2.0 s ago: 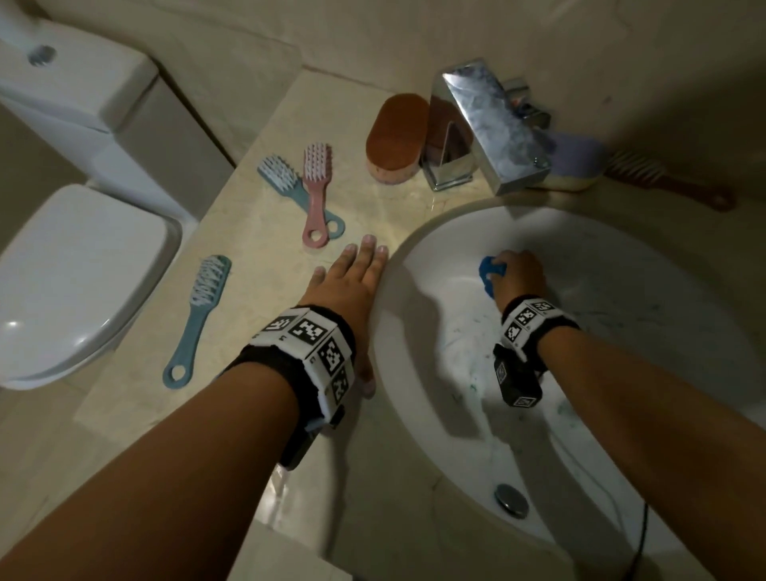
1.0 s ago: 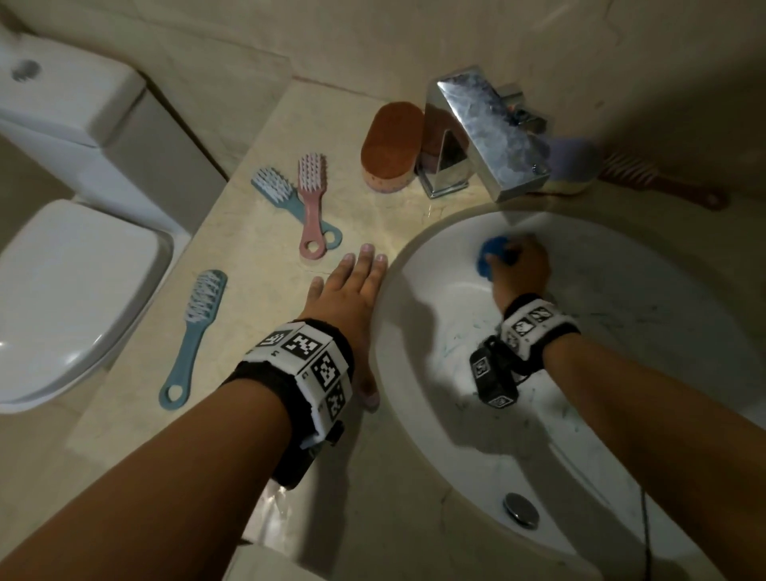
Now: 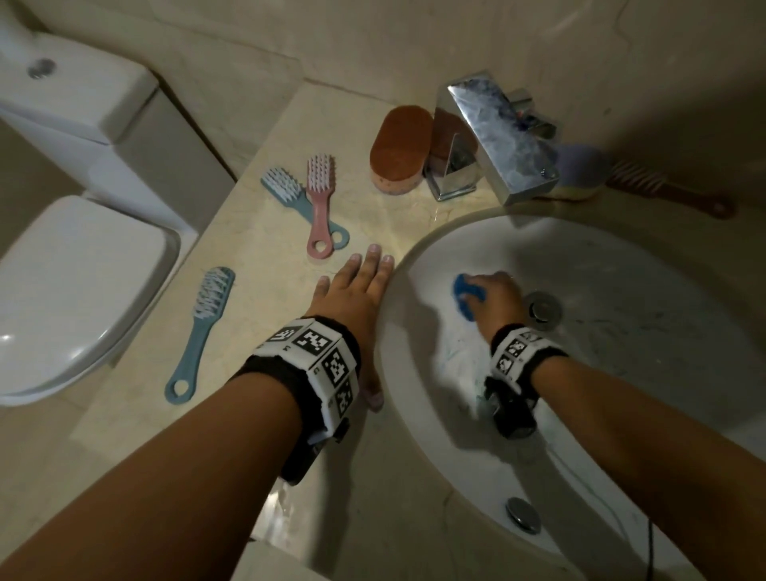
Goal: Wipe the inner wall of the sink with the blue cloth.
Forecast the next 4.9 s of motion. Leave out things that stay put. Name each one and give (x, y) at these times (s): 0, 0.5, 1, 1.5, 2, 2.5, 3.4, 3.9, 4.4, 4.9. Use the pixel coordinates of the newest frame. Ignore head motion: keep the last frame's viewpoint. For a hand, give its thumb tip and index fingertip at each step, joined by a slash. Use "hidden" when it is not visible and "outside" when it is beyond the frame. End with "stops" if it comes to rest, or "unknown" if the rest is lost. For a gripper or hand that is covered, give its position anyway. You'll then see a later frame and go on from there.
blue cloth: (467, 295) (492, 283) (493, 290) (439, 314) (437, 326) (455, 317) (471, 314) (489, 302) (492, 297) (477, 304)
right hand: (466, 292)/(466, 278) (499, 284)/(500, 274) (490, 289)/(492, 280) (446, 316)/(441, 307) (443, 330)/(438, 322) (460, 320)/(457, 314) (474, 321)/(472, 307) (493, 305)/(488, 287) (502, 297)/(494, 281) (483, 304)/(478, 297)

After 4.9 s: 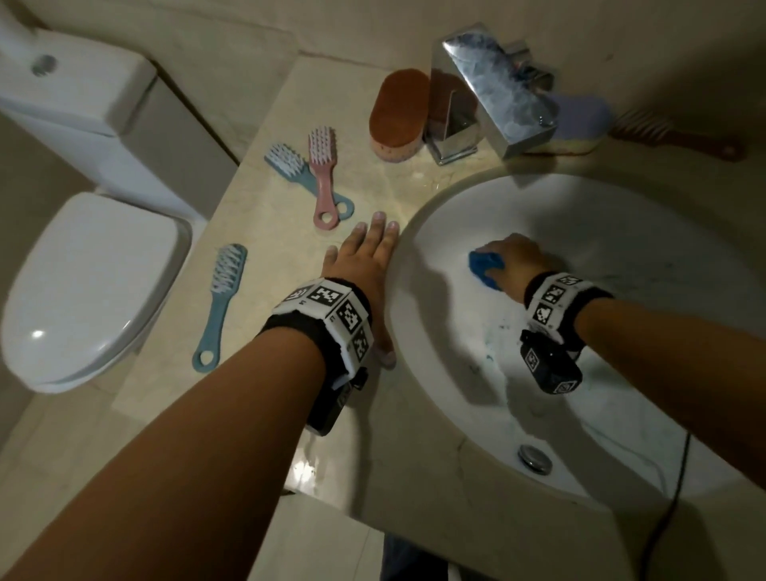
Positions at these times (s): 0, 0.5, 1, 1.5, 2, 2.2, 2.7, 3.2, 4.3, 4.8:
blue cloth: (485, 268) (459, 300) (448, 351) (455, 369) (465, 362) (458, 319) (458, 292) (499, 263) (533, 272) (602, 289)
left hand: (389, 360)/(392, 219) (389, 360)/(391, 220) (389, 359)/(391, 220) (388, 360)/(391, 219) (388, 360)/(390, 219) (389, 362)/(391, 220) (388, 361)/(391, 220) (390, 361)/(392, 218) (388, 361)/(394, 220) (543, 317)/(521, 255)
right hand: (490, 267)/(485, 262) (456, 299)/(449, 285) (450, 349)/(440, 340) (463, 365)/(445, 355) (473, 362)/(454, 355) (465, 318)/(449, 306) (462, 291)/(454, 291) (504, 262)/(507, 258) (540, 260)/(544, 262) (634, 270)/(654, 274)

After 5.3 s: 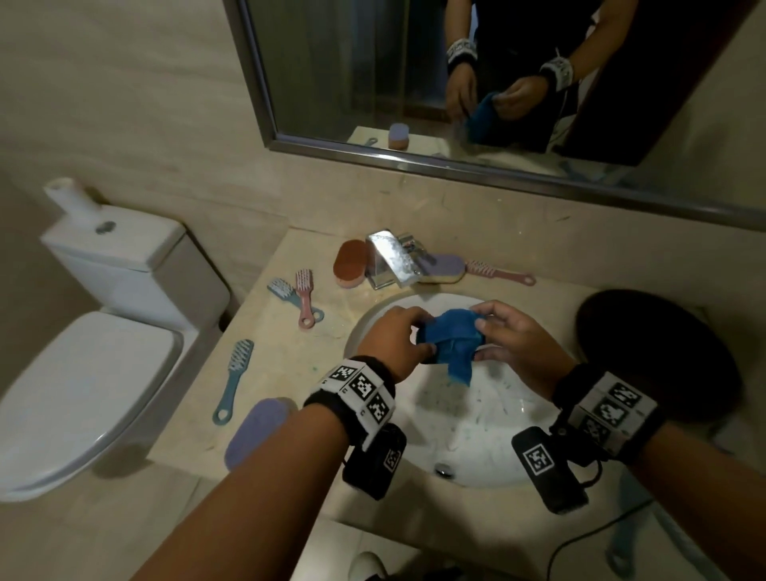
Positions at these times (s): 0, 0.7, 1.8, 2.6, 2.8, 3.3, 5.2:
blue cloth: (454, 339) (442, 350) (415, 354) (396, 356) (380, 382) (388, 380) (426, 364)
left hand: (433, 347)/(433, 325) (407, 341)/(407, 331) (406, 361)/(402, 337) (357, 407)/(341, 333) (352, 416)/(342, 333) stops
right hand: (474, 321)/(466, 319) (448, 336)/(441, 341) (421, 346)/(416, 338) (395, 361)/(394, 348) (379, 395)/(381, 385) (396, 379)/(389, 376) (432, 361)/(419, 358)

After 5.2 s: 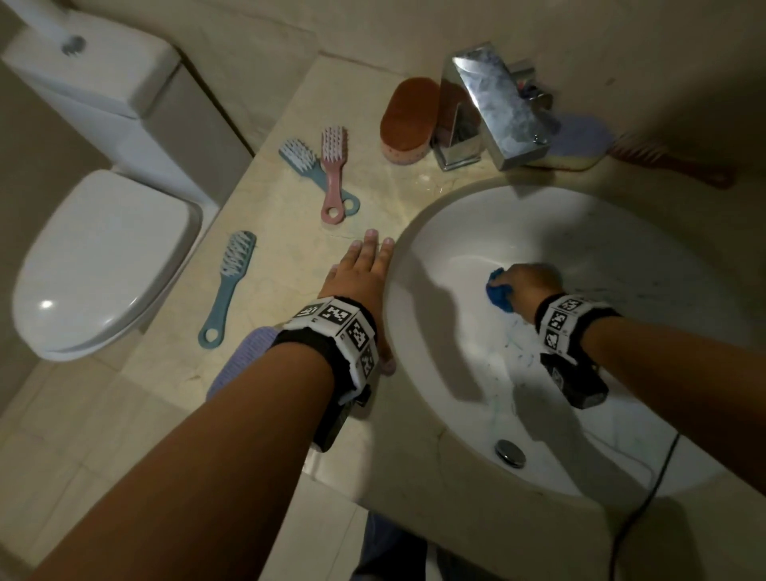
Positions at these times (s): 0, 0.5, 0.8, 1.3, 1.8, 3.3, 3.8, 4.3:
blue cloth: (498, 291) (466, 291) (493, 275) (494, 299) (485, 315) (474, 349) (465, 361) (468, 377)
right hand: (509, 288)/(489, 281) (473, 288)/(459, 275) (500, 274)/(489, 264) (488, 300)/(497, 315) (485, 320)/(489, 322) (484, 355)/(469, 347) (469, 352)/(451, 350) (477, 370)/(467, 374)

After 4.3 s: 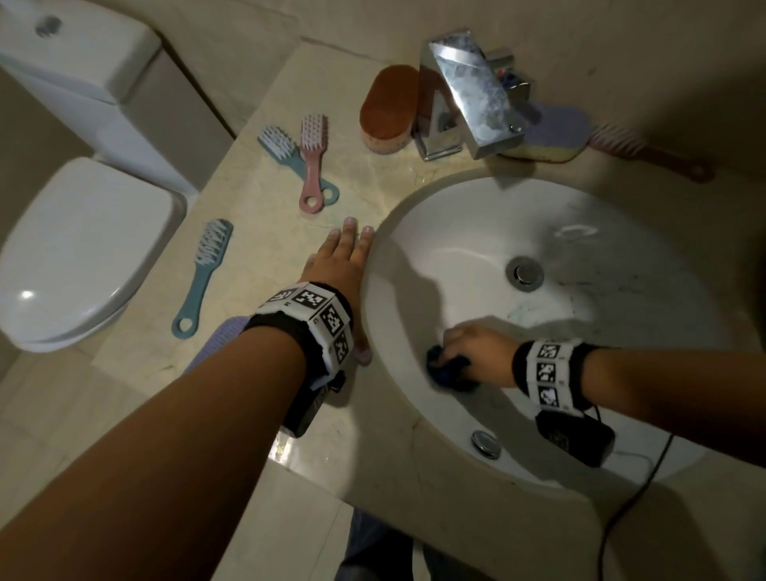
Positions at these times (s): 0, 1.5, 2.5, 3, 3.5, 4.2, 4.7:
blue cloth: (449, 369) (475, 316) (570, 288) (624, 498) hidden hidden hidden
left hand: (365, 360)/(363, 222) (366, 357)/(364, 223) (363, 338)/(382, 223) (431, 449)/(468, 371) unknown
right hand: (458, 362)/(447, 365) (478, 318)/(480, 326) (590, 285)/(577, 272) (611, 489)/(681, 506) unknown

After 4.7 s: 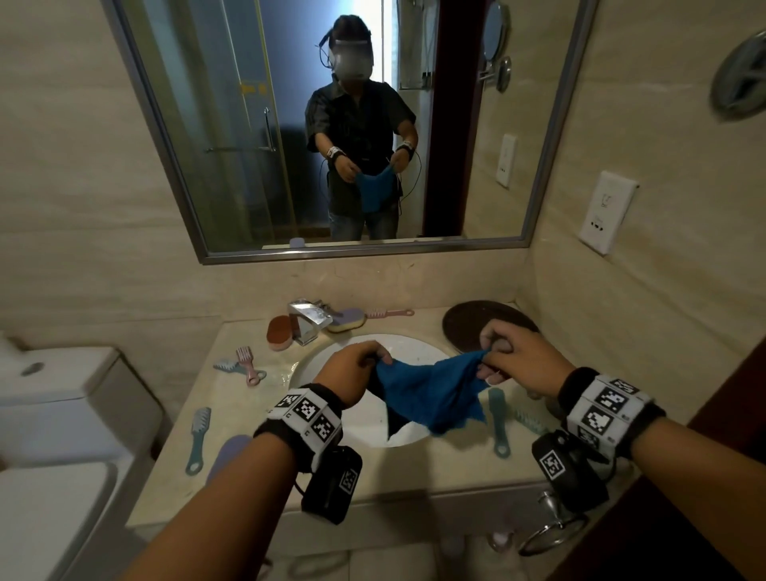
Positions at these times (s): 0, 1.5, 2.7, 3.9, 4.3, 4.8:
blue cloth: (431, 392) (421, 386) (429, 378) (402, 395) (413, 382) (459, 393)
left hand: (366, 366)/(392, 366) (397, 362)/(394, 367) (372, 374)/(374, 363) (375, 362)/(387, 360) (407, 392)/(402, 354) (418, 377)/(409, 368)
right hand: (484, 354)/(484, 352) (471, 373)/(458, 359) (475, 374)/(456, 339) (417, 384)/(412, 338) (419, 373)/(402, 345) (466, 375)/(462, 372)

